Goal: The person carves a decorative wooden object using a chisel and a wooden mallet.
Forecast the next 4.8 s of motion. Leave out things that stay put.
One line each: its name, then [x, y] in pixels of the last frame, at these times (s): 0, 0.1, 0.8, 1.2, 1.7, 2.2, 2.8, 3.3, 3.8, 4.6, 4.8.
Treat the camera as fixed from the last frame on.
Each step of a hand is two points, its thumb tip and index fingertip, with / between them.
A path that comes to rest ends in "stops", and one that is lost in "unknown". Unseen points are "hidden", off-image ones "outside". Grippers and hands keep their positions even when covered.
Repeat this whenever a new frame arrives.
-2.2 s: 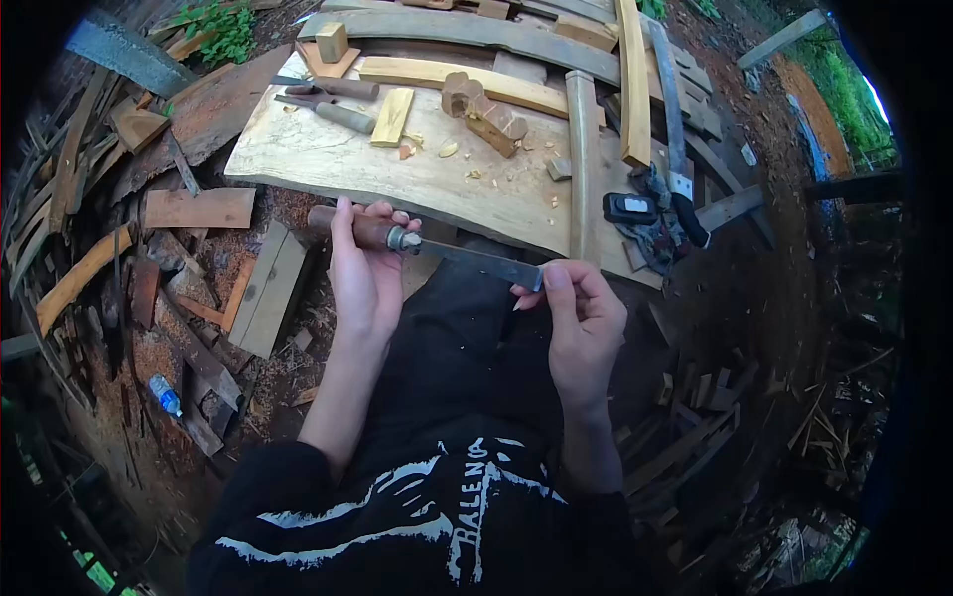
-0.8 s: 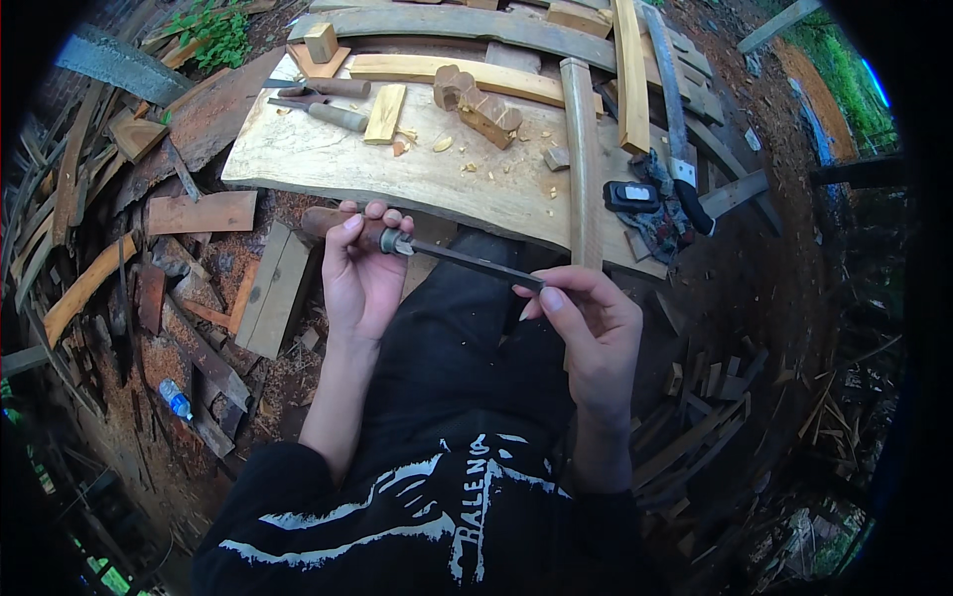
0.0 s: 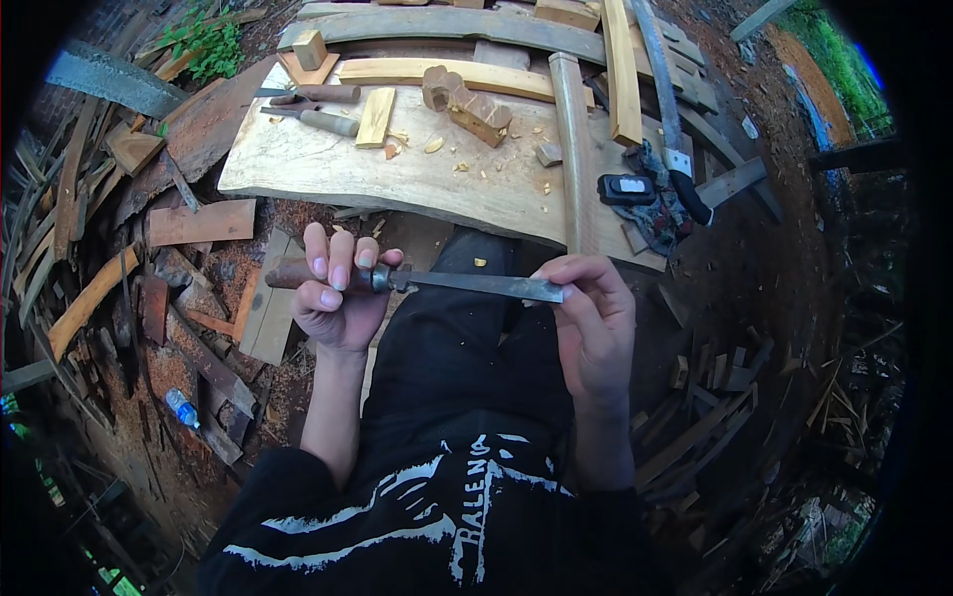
chisel with brown wooden handle: [405, 279] [408, 279] [395, 185] [366, 130] [369, 149] [380, 153] [389, 164] [386, 166] [394, 103] [477, 57] [490, 57]
carved notched wooden block: [468, 107] [468, 107] [468, 107] [468, 107] [466, 129] [467, 130] [469, 122] [464, 125] [464, 125] [498, 131] [496, 135]
left hand: [339, 306]/[315, 273] [347, 308]/[321, 275] [347, 190]/[322, 181] [364, 129]/[348, 119] [373, 148]/[360, 141] [409, 159]/[383, 143] [428, 167]/[402, 151] [421, 161]/[396, 146] [390, 69]/[405, 85] outside/[492, 19] outside
right hand: [560, 286]/[553, 269] [555, 283]/[554, 273] [524, 216]/[531, 192] [488, 144]/[516, 114] [472, 188]/[497, 166] [477, 189]/[508, 163] [484, 184]/[504, 162] [516, 151]/[511, 155] [491, 188]/[512, 149] [501, 161]/[513, 134] [498, 152]/[506, 125]

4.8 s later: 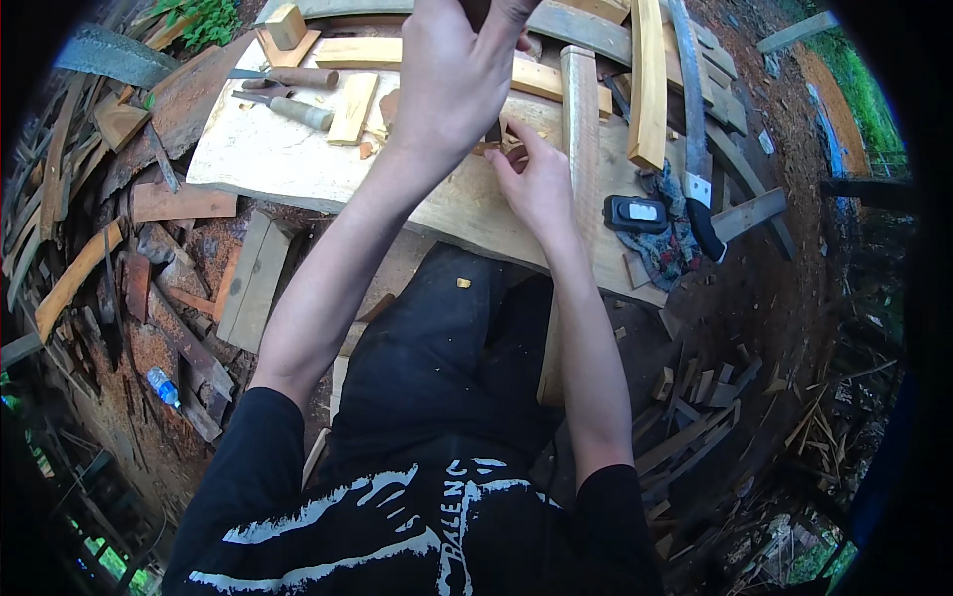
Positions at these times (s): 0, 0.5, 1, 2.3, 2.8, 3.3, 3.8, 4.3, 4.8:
chisel with brown wooden handle: [485, 52] [487, 60] [483, 59] [496, 84] [337, 88] [575, 265] [617, 224] [564, 96] [551, 105]
carved notched wooden block: [488, 143] [471, 134] [472, 132] [433, 121] [433, 121] [433, 121] [432, 145] [414, 157] [414, 157]
long wooden mallet stick: [582, 198] [582, 198] [582, 198] [581, 207] [575, 203] [547, 201] stops
left hand: outside outside outside [546, 61]/[507, 49] [380, 7]/[350, 23] [588, 300]/[596, 234] [416, 166]/[412, 123] [403, 180]/[384, 148] [404, 179]/[388, 147]
right hand: [493, 155]/[505, 123] [484, 148]/[502, 123] [486, 151]/[502, 128] [564, 195]/[606, 160] [554, 221]/[593, 178] [499, 279]/[530, 222] [701, 135]/[681, 186] [562, 26]/[571, 79] [621, 19]/[591, 61]

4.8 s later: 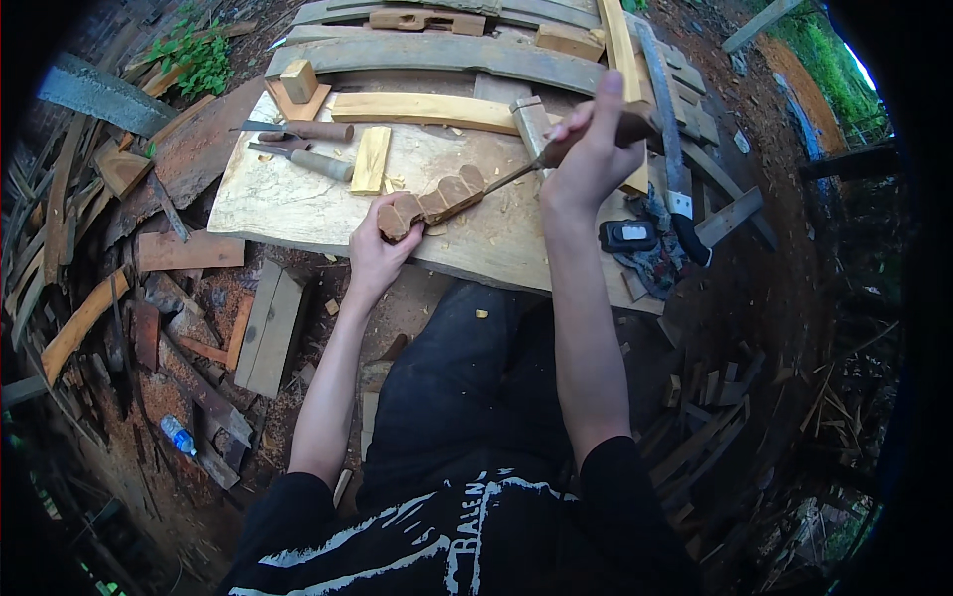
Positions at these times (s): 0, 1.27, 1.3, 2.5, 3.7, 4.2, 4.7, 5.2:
chisel with brown wooden handle: [554, 155] [551, 156] [550, 157] [595, 131] [533, 151] [551, 149] [573, 142] [581, 146]
right hand: [606, 76]/[583, 113] [549, 97]/[553, 126] [548, 94]/[553, 123] [567, 72]/[573, 96] [512, 109]/[517, 129] [545, 99]/[543, 120] [572, 86]/[570, 108] [559, 94]/[560, 115]

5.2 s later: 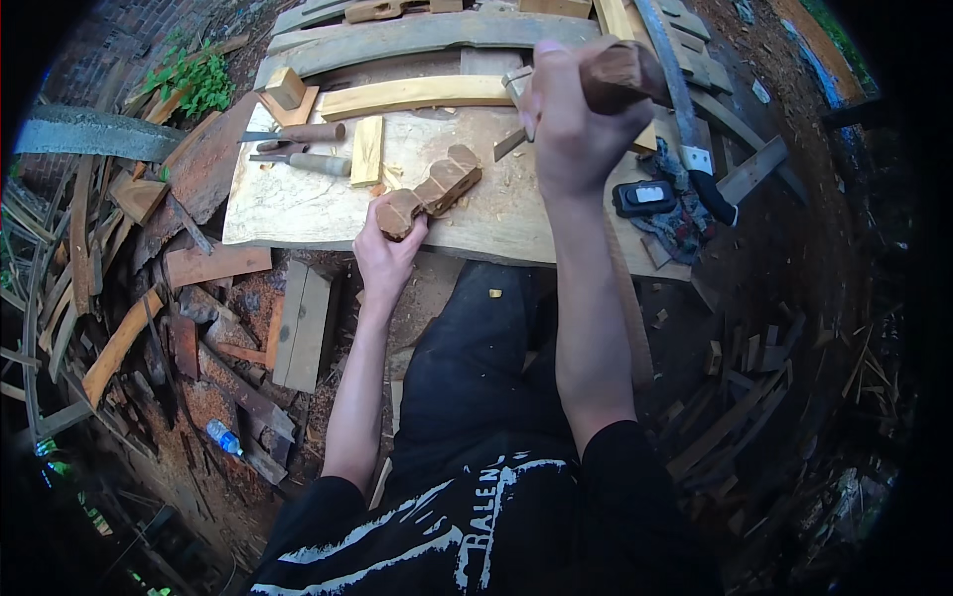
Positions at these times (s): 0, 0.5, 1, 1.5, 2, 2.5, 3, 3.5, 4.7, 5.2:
chisel with brown wooden handle: [566, 107] [546, 123] [537, 116] [540, 119] [569, 109] [536, 104] [511, 126] [558, 122] [503, 137] [530, 120]
carved notched wooden block: [429, 192] [432, 191] [431, 191] [431, 190] [420, 195] [416, 193] [422, 199] [405, 197] [386, 197] [408, 203]
left hand: [423, 214]/[397, 195] [423, 216]/[397, 197] [423, 217]/[398, 198] [423, 217]/[397, 198] [415, 223]/[388, 200] [409, 221]/[383, 200] [417, 227]/[391, 207] [394, 220]/[366, 194] [378, 219]/[349, 190] [391, 225]/[376, 185]
right hand: [531, 56]/[538, 78] [521, 64]/[529, 84] [510, 65]/[518, 83] [506, 76]/[514, 89] [524, 48]/[524, 78] [487, 61]/[503, 72] [485, 87]/[496, 109] [540, 66]/[544, 90] [468, 89]/[484, 124] [492, 64]/[514, 100]

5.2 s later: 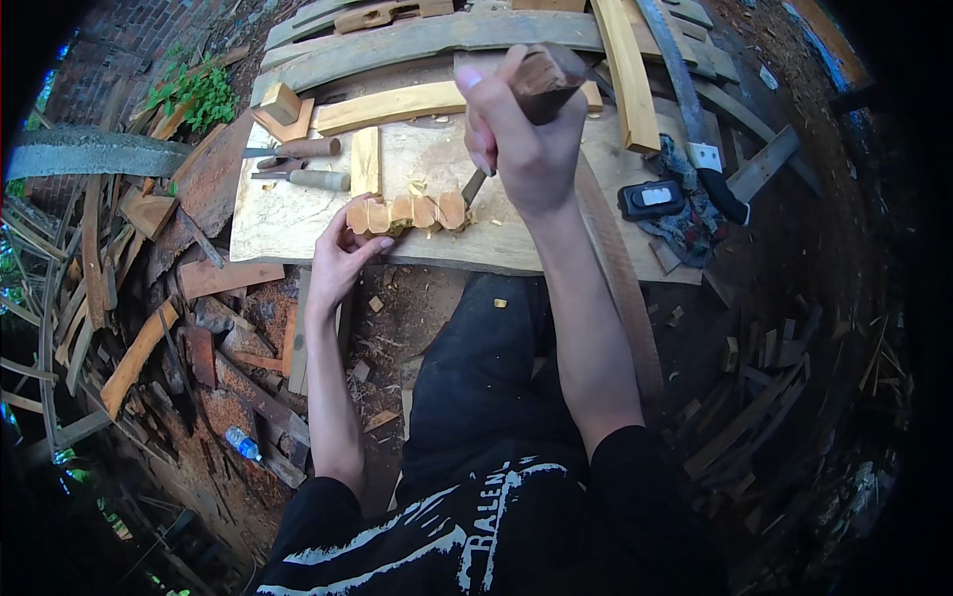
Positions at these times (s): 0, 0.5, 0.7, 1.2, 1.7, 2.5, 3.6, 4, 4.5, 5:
chisel with brown wooden handle: [511, 131] [492, 132] [490, 126] [496, 132] [506, 125] [551, 131] [693, 352] [683, 361] [675, 372] [659, 366]
carved notched wooden block: [407, 215] [403, 211] [406, 210] [407, 217] [404, 217] [412, 212] [317, 268] [317, 268] [317, 268] [426, 212]
left hand: [389, 238]/[372, 199] [400, 229]/[363, 195] [402, 228]/[364, 195] [404, 239]/[374, 205] [402, 240]/[374, 204] [411, 233]/[373, 195] outside outside [381, 240]/[344, 185] [474, 231]/[428, 201]
right hand: [465, 74]/[492, 111] [432, 99]/[454, 119] [426, 101]/[450, 117] [446, 106]/[466, 125] [451, 90]/[468, 109] [516, 72]/[531, 102] [677, 302]/[689, 324] [669, 310]/[681, 335] [668, 318]/[681, 338] [737, 355]/[723, 306]

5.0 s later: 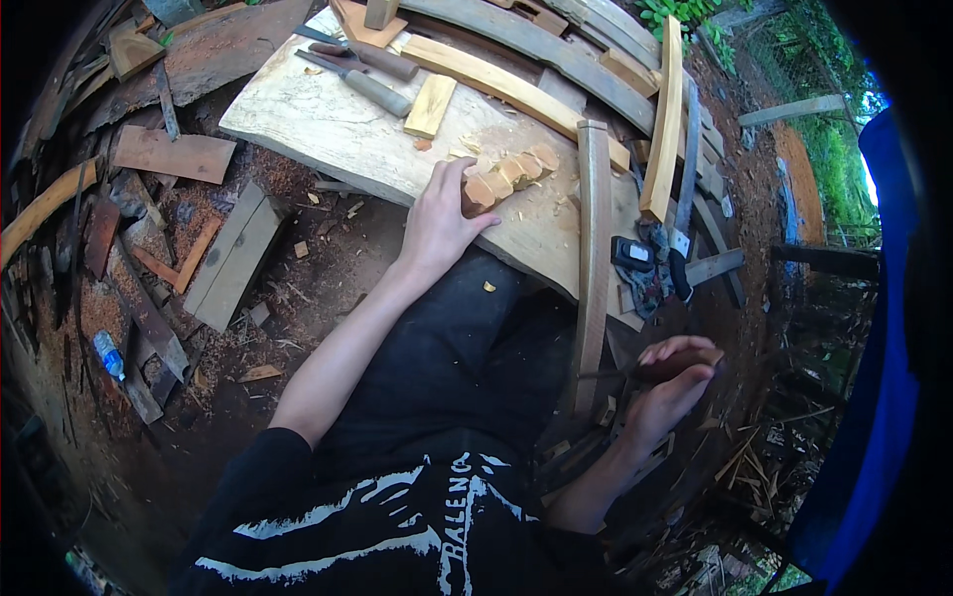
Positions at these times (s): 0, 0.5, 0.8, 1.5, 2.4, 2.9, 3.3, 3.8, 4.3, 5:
chisel with brown wooden handle: [637, 372] [623, 250] [607, 208] [577, 154] [501, 109] [498, 110] [494, 108] [522, 115] [551, 128] [536, 128]
carved notched wooden block: [509, 177] [508, 170] [511, 167] hidden [549, 182] stops
long wooden mallet stick: [594, 253] [594, 253] [594, 253] hidden [589, 258] [587, 261] [586, 261] [586, 261] [594, 244] [750, 259]
left hand: [495, 215]/[473, 169] [501, 224]/[480, 179] [499, 221]/[491, 173] [604, 191]/[610, 135] [544, 61]/[504, 53] [531, 55]/[499, 53] [523, 51]/[490, 50] [563, 63]/[528, 49] [610, 91]/[580, 86] [593, 85]/[559, 79]
right hand: [707, 370]/[690, 342] [665, 218]/[685, 207] [630, 151]/[660, 146] [589, 124]/[617, 106] [570, 271]/[605, 260] [571, 270]/[602, 261] [570, 269]/[601, 262] [572, 269]/[602, 261] [579, 266]/[606, 258] [737, 263]/[765, 226]

